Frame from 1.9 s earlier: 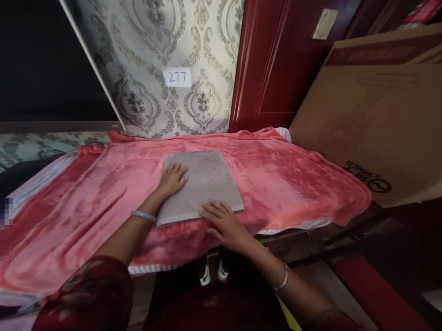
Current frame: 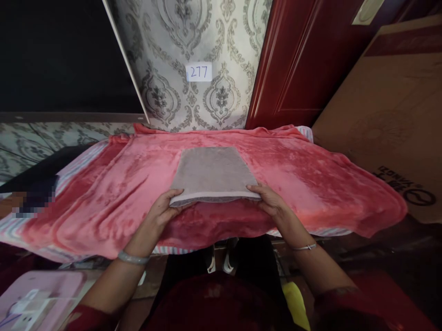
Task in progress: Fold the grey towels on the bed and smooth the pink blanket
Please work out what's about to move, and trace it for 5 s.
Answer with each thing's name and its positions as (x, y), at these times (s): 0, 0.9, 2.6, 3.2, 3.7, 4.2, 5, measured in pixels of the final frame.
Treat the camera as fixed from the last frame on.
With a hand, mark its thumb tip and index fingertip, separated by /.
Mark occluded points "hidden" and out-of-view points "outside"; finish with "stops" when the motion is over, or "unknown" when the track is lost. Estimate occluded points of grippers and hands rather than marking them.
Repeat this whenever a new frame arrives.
folded grey towel: (214, 175) (210, 184) (240, 162) outside hidden hidden hidden
left hand: (183, 193)/(184, 186) (186, 171)/(184, 170) unknown
right hand: (245, 189)/(244, 183) (239, 172)/(235, 173) (272, 171)/(265, 152) unknown

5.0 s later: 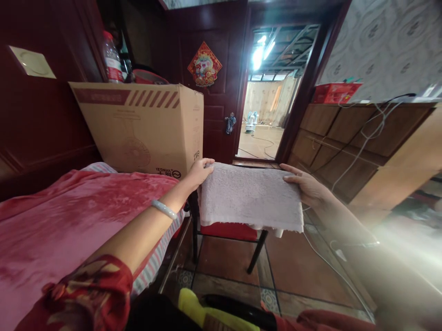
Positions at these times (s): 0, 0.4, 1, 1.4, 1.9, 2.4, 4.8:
left hand: (214, 169)/(217, 162) (211, 169)/(216, 162) (224, 175)/(220, 154) (231, 202)/(235, 168) (231, 201)/(235, 170) (215, 203)/(222, 170) unknown
right hand: (282, 179)/(278, 164) (282, 180)/(278, 166) (273, 178)/(272, 165) (257, 203)/(251, 169) (257, 202)/(251, 170) (274, 206)/(269, 172) outside

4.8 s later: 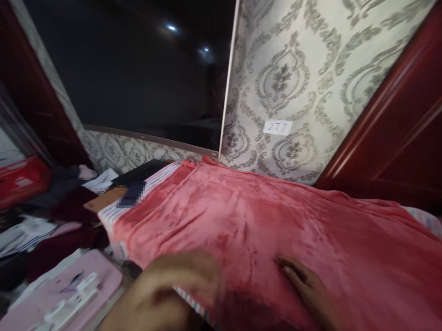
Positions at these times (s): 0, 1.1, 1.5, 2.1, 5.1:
pink fleece blanket: (283, 239) (282, 249) (268, 241) (279, 245) (239, 224)
left hand: (200, 255)/(216, 246) (153, 207)/(150, 209) (147, 215)/(144, 219) (155, 209)/(151, 213) unknown
right hand: (283, 266)/(275, 260) (254, 275)/(252, 282) (255, 277)/(253, 282) (252, 281)/(249, 290) (256, 278)/(247, 268)

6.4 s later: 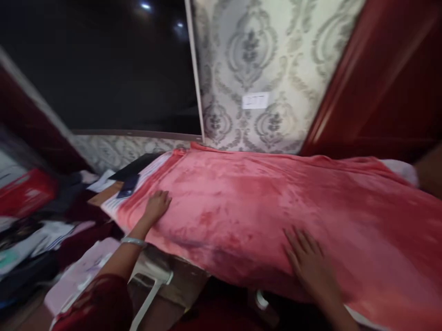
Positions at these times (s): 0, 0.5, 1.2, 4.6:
pink fleece blanket: (266, 211) (256, 206) (244, 210) (248, 199)
left hand: (170, 198)/(170, 193) (139, 211)/(138, 210) (133, 212)/(130, 219) (192, 150)/(193, 149)
right hand: (289, 249)/(284, 231) (288, 258)/(281, 238) (255, 254)/(252, 254) unknown

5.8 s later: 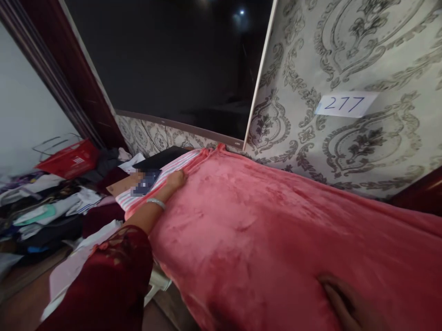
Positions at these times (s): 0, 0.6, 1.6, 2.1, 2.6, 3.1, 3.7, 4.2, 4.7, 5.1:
pink fleece blanket: (283, 239) (283, 248) (304, 266) (287, 262) (298, 251) (346, 250) (349, 248) (348, 241) (353, 242) (350, 237)
left hand: (187, 175)/(183, 177) (163, 195)/(159, 200) (136, 211)/(136, 209) (193, 219)/(196, 204) (244, 218)/(248, 204) (395, 267)/(387, 245) (378, 268)/(374, 249) (377, 268)/(377, 250) (370, 268)/(378, 251) (375, 268)/(373, 249)

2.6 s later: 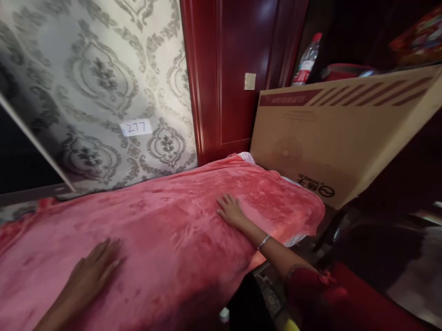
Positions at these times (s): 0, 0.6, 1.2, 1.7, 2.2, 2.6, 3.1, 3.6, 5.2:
pink fleece blanket: (166, 239) (187, 213) (194, 209) (194, 205) (196, 204) (193, 203) (193, 205) (192, 206) (188, 208)
left hand: (112, 262)/(116, 244) (202, 203)/(200, 195) (203, 208)/(201, 200) (202, 209)/(201, 200) (201, 211)/(202, 200) (202, 209)/(201, 201) (204, 204)/(201, 197) (204, 203)/(202, 197) (203, 212)/(204, 200)
right hand: (217, 210)/(216, 200) (250, 189)/(245, 184) (262, 165)/(260, 164) (258, 168)/(260, 169) (259, 161)/(259, 160) (258, 167)/(258, 162) (300, 187)/(301, 189) (304, 185)/(303, 185) (242, 159)/(243, 158)

